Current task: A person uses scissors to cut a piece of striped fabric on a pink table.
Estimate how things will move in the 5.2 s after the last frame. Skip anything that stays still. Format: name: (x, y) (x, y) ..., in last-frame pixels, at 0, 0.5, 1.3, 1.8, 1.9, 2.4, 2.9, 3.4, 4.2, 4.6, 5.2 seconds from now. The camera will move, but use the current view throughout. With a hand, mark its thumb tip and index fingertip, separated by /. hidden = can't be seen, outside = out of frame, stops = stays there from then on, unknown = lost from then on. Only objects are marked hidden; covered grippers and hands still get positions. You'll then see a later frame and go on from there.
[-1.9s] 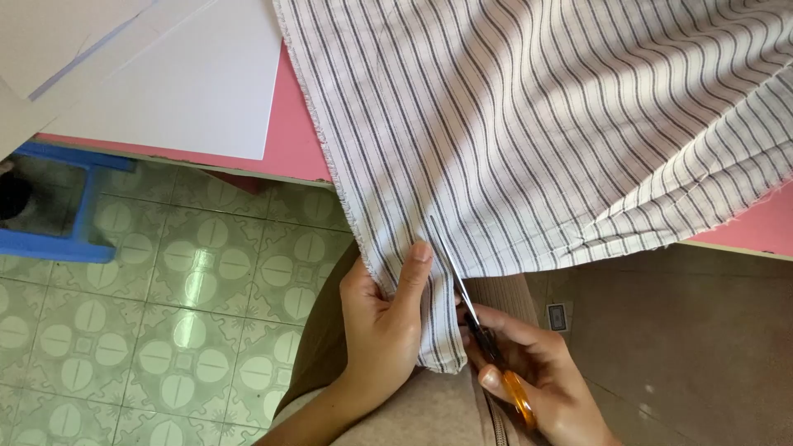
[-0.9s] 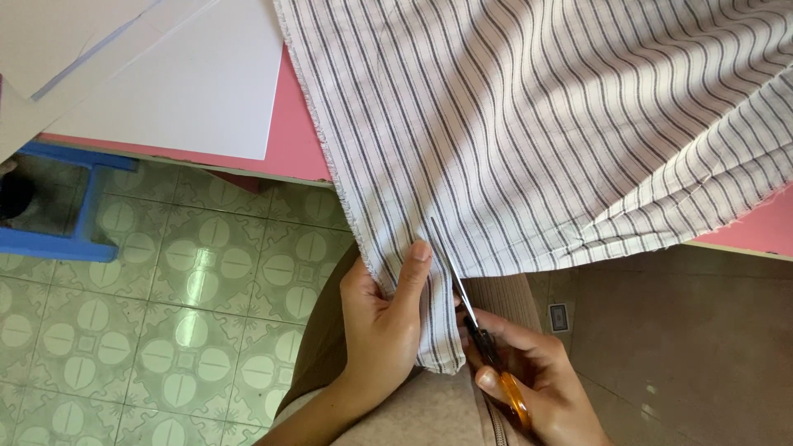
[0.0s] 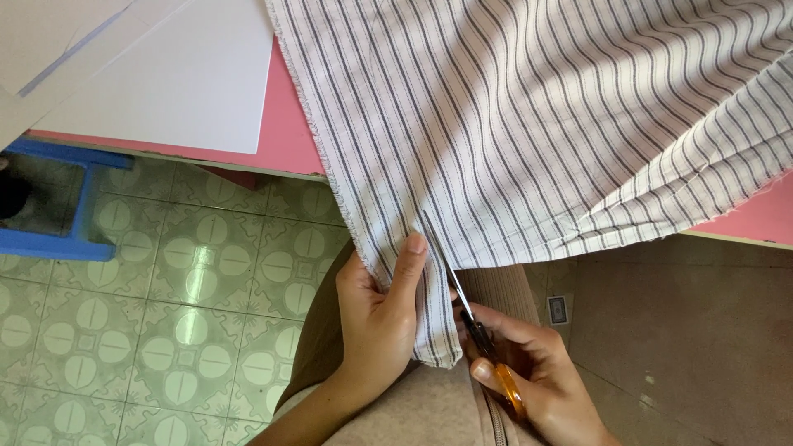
scissors with orange and black handles: (475, 326) (474, 325) (478, 323) (471, 304) (473, 303) (473, 311) (466, 310) (461, 297) stops
white striped fabric: (522, 124) (520, 122) (526, 117) (552, 102) (557, 101) (549, 104) (539, 98) (525, 98) (519, 99) stops
left hand: (416, 240)/(428, 231) (417, 242)/(426, 222) (421, 240)/(429, 265) (418, 238)/(430, 240) (409, 233)/(424, 227) (400, 210)/(399, 250) (399, 211)/(394, 259) (400, 209)/(415, 213) (402, 207)/(407, 247) (399, 209)/(409, 228) (396, 209)/(411, 212)
right hand: (474, 363)/(461, 309) (472, 363)/(461, 307) (483, 362)/(457, 305) (475, 341)/(449, 288) (480, 339)/(458, 286) (484, 349)/(440, 293) (467, 341)/(453, 286) (465, 334)/(446, 277) (465, 329)/(448, 271) (463, 331)/(448, 271) (458, 331)/(446, 272)

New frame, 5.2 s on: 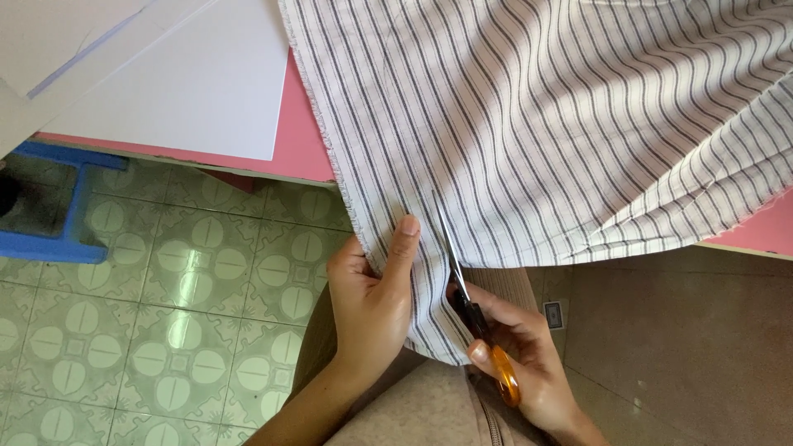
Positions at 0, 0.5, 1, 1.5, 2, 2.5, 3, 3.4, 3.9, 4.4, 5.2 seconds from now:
scissors with orange and black handles: (470, 306) (470, 306) (468, 304) (468, 303) (468, 302) (468, 306) (473, 301) (463, 290) (460, 286) stops
white striped fabric: (532, 123) (529, 123) (529, 122) (529, 122) (528, 121) (534, 113) (539, 106) (535, 106) (525, 105) stops
left hand: (411, 226)/(424, 227) (414, 225)/(426, 230) (412, 225)/(424, 236) (410, 223)/(424, 222) (411, 225)/(425, 224) (396, 207)/(398, 195) (402, 205)/(407, 198) (407, 207)/(408, 208) (407, 204)/(410, 212) (405, 205)/(410, 203) (406, 205)/(410, 204)
right hand: (470, 347)/(455, 285) (466, 345)/(455, 284) (464, 343)/(455, 285) (462, 343)/(455, 287) (460, 342)/(456, 286) (462, 344)/(450, 293) (476, 340)/(446, 289) (467, 326)/(458, 271) (459, 321)/(449, 268) stops

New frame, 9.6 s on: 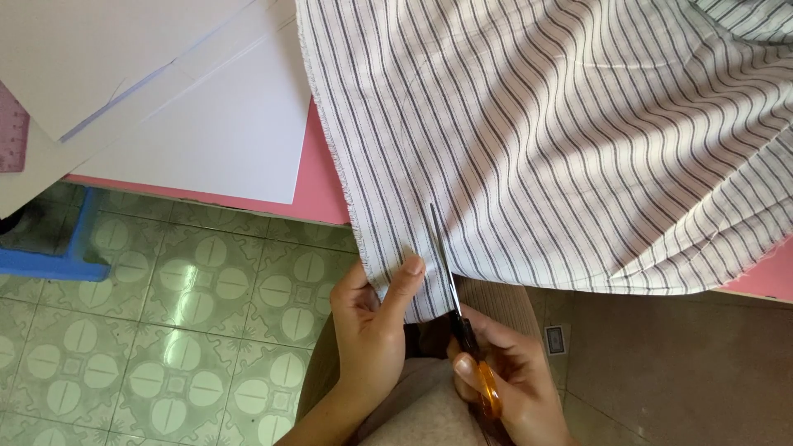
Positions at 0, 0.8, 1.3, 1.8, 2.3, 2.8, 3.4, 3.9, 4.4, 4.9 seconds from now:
scissors with orange and black handles: (461, 318) (463, 321) (462, 321) (461, 320) (466, 321) (455, 308) (456, 298) (453, 305) (460, 309) (458, 296)
white striped fabric: (538, 156) (535, 154) (535, 155) (535, 155) (537, 155) (539, 154) (543, 152) (547, 156) (554, 150) (544, 142)
left hand: (416, 264)/(423, 260) (415, 261)/(419, 254) (412, 262)/(420, 261) (414, 261)/(421, 260) (415, 263)/(419, 259) (414, 263)/(419, 259) (414, 258)/(415, 256) (408, 205)/(365, 280) (403, 232)/(384, 299) (405, 232)/(386, 299)
right hand: (455, 361)/(442, 304) (453, 362)/(442, 309) (453, 360)/(442, 309) (451, 361)/(443, 308) (467, 362)/(440, 313) (452, 349)/(435, 297) (458, 336)/(438, 292) (444, 350)/(430, 302) (465, 353)/(433, 314) (467, 342)/(434, 295)

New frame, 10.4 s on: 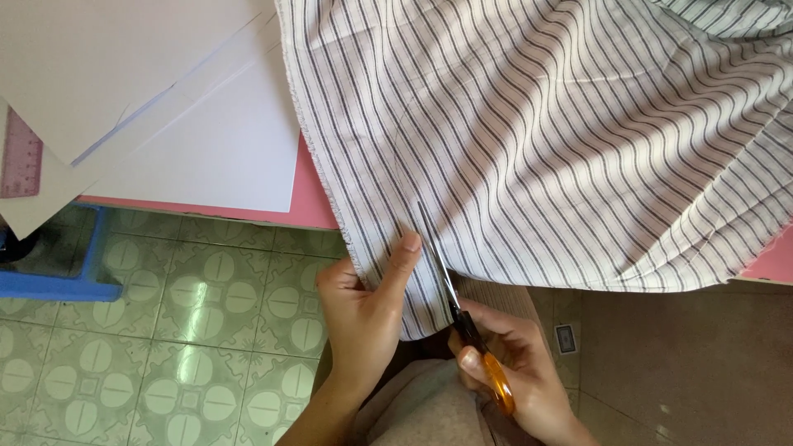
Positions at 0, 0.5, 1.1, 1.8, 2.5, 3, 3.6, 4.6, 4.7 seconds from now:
scissors with orange and black handles: (461, 315) (457, 305) (455, 306) (455, 308) (454, 311) (460, 310) (449, 285) stops
left hand: (417, 242)/(400, 295) (419, 243)/(388, 301) (418, 245)/(414, 284) (416, 243)/(409, 289) (399, 236)/(375, 296) (401, 221)/(378, 280) (403, 223)/(399, 263) (400, 223)/(403, 254) (401, 223)/(381, 277)
right hand: (461, 352)/(445, 305) (455, 345)/(439, 299) (451, 347)/(440, 296) (449, 348)/(437, 294) (449, 350)/(438, 301) (463, 349)/(430, 308) (451, 324)/(425, 286) (446, 324)/(429, 274) (444, 324)/(429, 277)

